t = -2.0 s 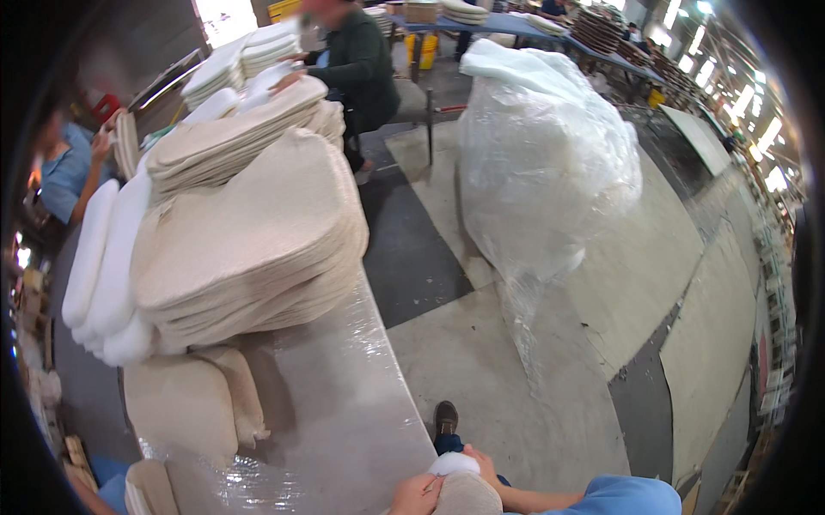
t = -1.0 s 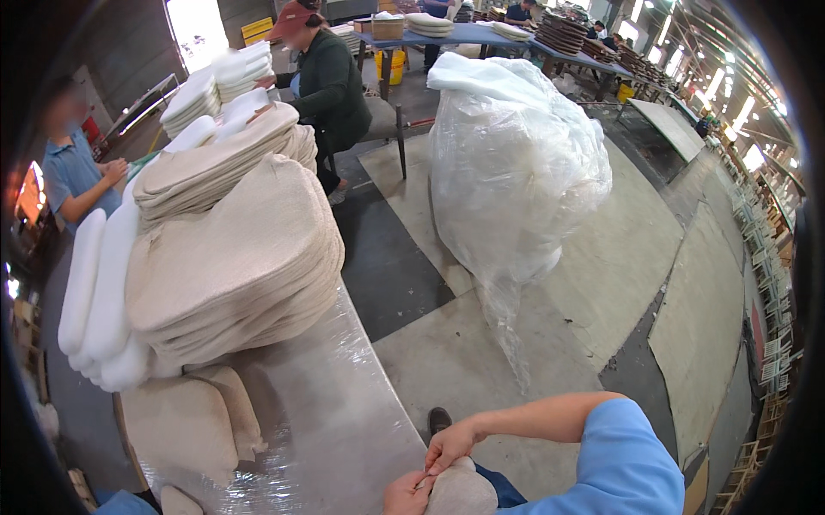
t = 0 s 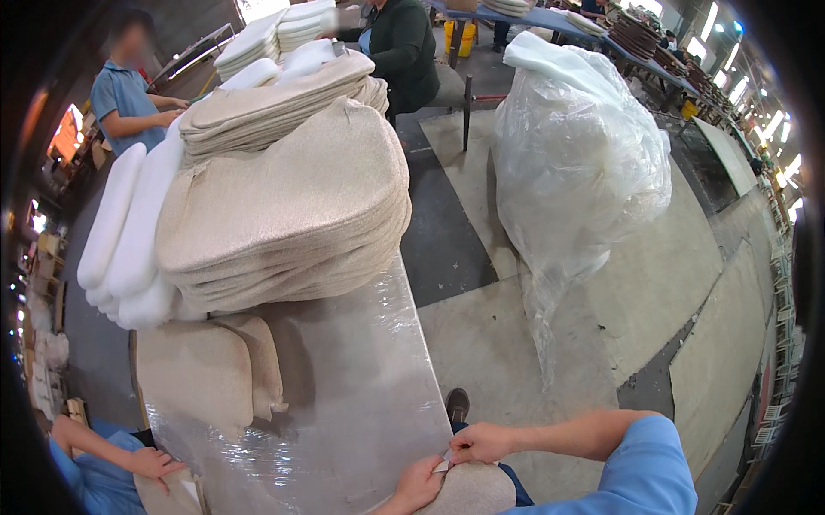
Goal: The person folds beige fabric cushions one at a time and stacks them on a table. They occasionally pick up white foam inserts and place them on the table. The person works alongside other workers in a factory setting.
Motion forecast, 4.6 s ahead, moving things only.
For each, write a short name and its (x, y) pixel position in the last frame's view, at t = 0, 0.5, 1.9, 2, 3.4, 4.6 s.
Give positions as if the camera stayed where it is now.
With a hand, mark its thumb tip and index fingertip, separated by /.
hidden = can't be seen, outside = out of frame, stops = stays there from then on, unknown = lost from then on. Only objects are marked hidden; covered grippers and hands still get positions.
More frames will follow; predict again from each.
beige fabric cushion with white foam insert: (469, 493) (469, 490) (455, 502) (457, 501) (456, 491) (464, 482)
left hand: (447, 463)/(446, 462) (448, 459)/(446, 459) (451, 469)/(452, 466) (452, 468)/(453, 466) (482, 448)/(474, 456) (479, 456)/(477, 468)
right hand: (450, 464)/(468, 458) (449, 456)/(462, 450) (476, 478)/(470, 470) (477, 477)/(471, 470) (486, 417)/(466, 422) (485, 413)/(464, 419)

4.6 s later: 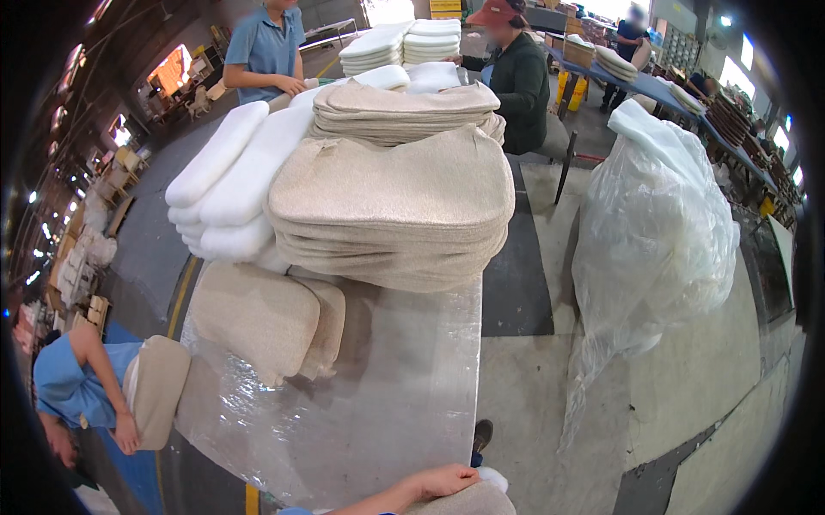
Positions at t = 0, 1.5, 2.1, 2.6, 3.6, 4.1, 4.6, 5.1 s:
beige fabric cushion with white foam insert: (458, 502) (413, 503) (404, 506) (428, 514) outside outside outside outside
left hand: (484, 481)/(476, 492) (359, 509)/(355, 503) (298, 511)/(312, 507) outside outside outside outside outside
right hand: (503, 445)/(481, 446) (506, 449)/(477, 451) (492, 451)/(480, 450) (494, 441)/(487, 438) outside outside outside outside

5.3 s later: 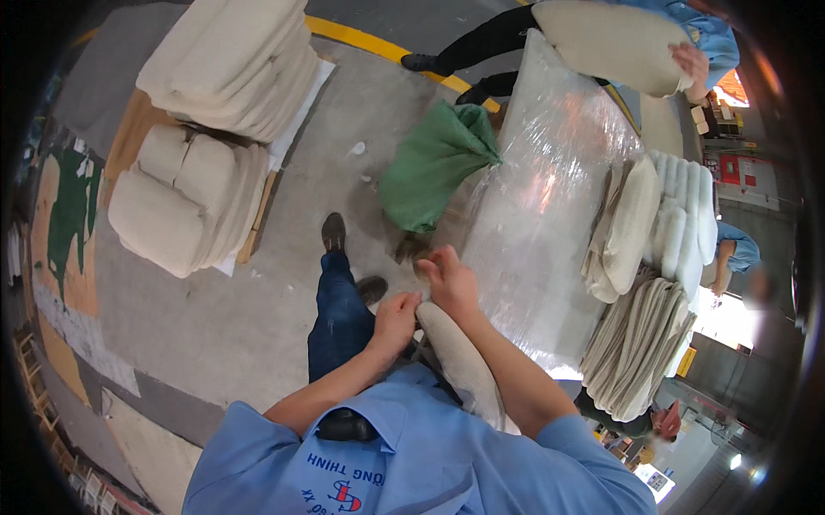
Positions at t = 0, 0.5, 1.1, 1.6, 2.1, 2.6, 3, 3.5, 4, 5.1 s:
beige fabric cushion with white foam insert: (460, 366) (432, 359) (459, 377) (464, 342) (463, 338) (459, 346) (462, 341) (470, 353) (466, 360) (468, 365)
left hand: (416, 291)/(420, 308) (396, 294)/(408, 298) (383, 279)/(384, 282) (486, 343)/(480, 333) (490, 330)/(483, 328) (496, 337)/(489, 325) (487, 346)/(472, 335) (497, 355)/(484, 341) (502, 361)/(490, 345) (492, 353)/(472, 329)
right hand: (419, 263)/(432, 261) (393, 266)/(405, 258) (536, 389)/(535, 377) (500, 413)/(494, 401) (459, 383)/(455, 369) (465, 390)/(456, 369) (472, 379)/(459, 362) (457, 382)/(452, 369) (457, 381)/(446, 365) (462, 386)/(445, 366)

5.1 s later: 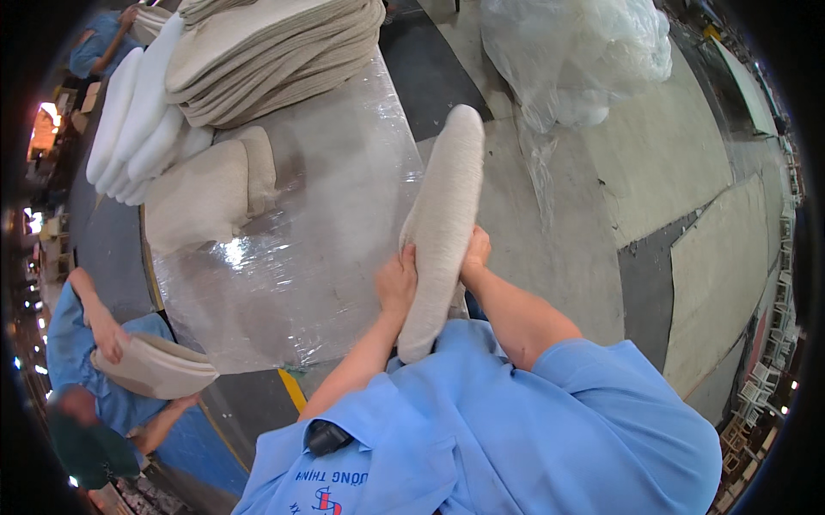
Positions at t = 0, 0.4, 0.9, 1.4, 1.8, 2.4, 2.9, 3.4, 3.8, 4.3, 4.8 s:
beige fabric cushion with white foam insert: (442, 232) (436, 230) (435, 252) (440, 265) (431, 278) (455, 275) (424, 272) (431, 276) (442, 274) (449, 276) (448, 299)
left hand: (410, 244)/(406, 263) (410, 242)/(404, 259) (416, 268)/(410, 261) (443, 234)/(429, 246) (435, 224)/(432, 249) (441, 221)/(431, 239) (432, 214)/(427, 231) (429, 220)/(421, 237) (412, 272)/(410, 281) (418, 271)/(408, 278) (370, 326)/(368, 322)
right hand: (469, 214)/(460, 233) (466, 215)/(457, 231) (485, 219)/(468, 230) (481, 237)/(460, 242) (478, 230)/(461, 231) (479, 231)/(456, 235) (487, 215)/(467, 228) (485, 211)/(463, 222) (474, 244)/(463, 243) (484, 232)/(481, 229) (411, 292)/(402, 280)

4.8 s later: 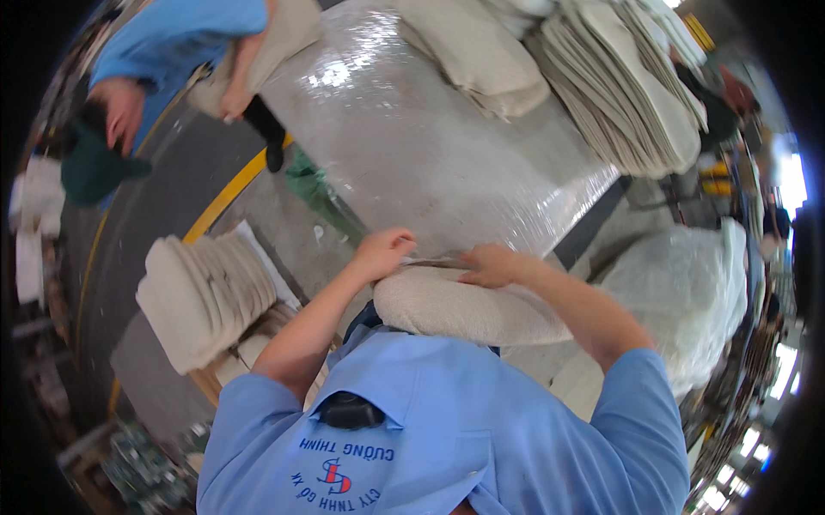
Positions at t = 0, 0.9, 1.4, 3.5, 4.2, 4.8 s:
beige fabric cushion with white foam insert: (467, 306) (453, 273) (437, 278) (460, 298) (442, 298) (451, 332)
left hand: (404, 248)/(403, 243) (407, 286)/(412, 283) (375, 282)/(398, 277) (312, 255)/(338, 255) (414, 237)/(412, 225) (475, 299)/(468, 289)
right hand: (459, 272)/(459, 258) (426, 244)/(427, 256) (383, 251)/(406, 252) (558, 299)/(534, 303) (520, 341)/(519, 331) (519, 318)/(513, 314)

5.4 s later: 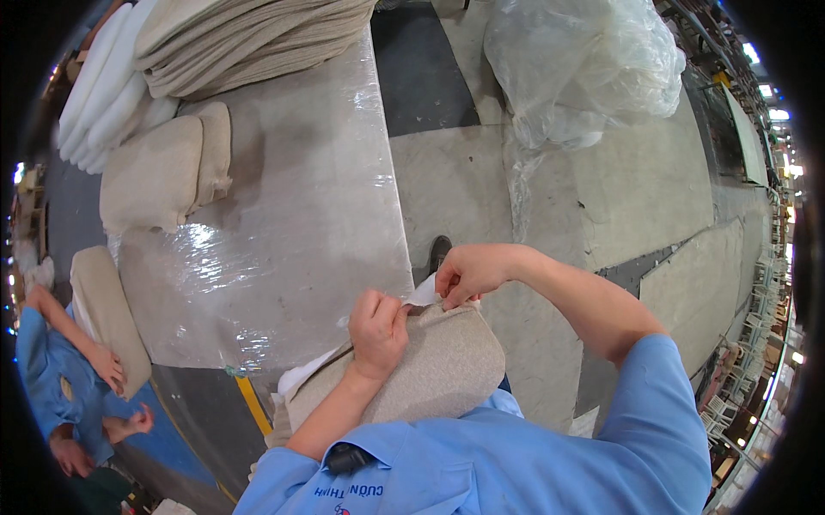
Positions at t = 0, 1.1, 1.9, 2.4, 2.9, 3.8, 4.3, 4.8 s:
beige fabric cushion with white foam insert: (406, 373) (411, 369) (405, 362) (384, 367) (373, 363) (381, 343) (385, 335) (325, 225)
left hand: (405, 308)/(397, 311) (456, 303)/(443, 307) (456, 306)/(441, 314) (314, 365)/(297, 339) (275, 375)/(294, 384) (282, 335)/(301, 345) (291, 345)/(307, 345) (210, 280)/(254, 244)
right hand: (446, 306)/(450, 304) (460, 302)/(464, 303) (470, 283)/(469, 293) (467, 296)/(463, 293) (478, 309)/(486, 293) (463, 274)/(463, 290) (465, 284)/(471, 290) (428, 280)/(413, 287)

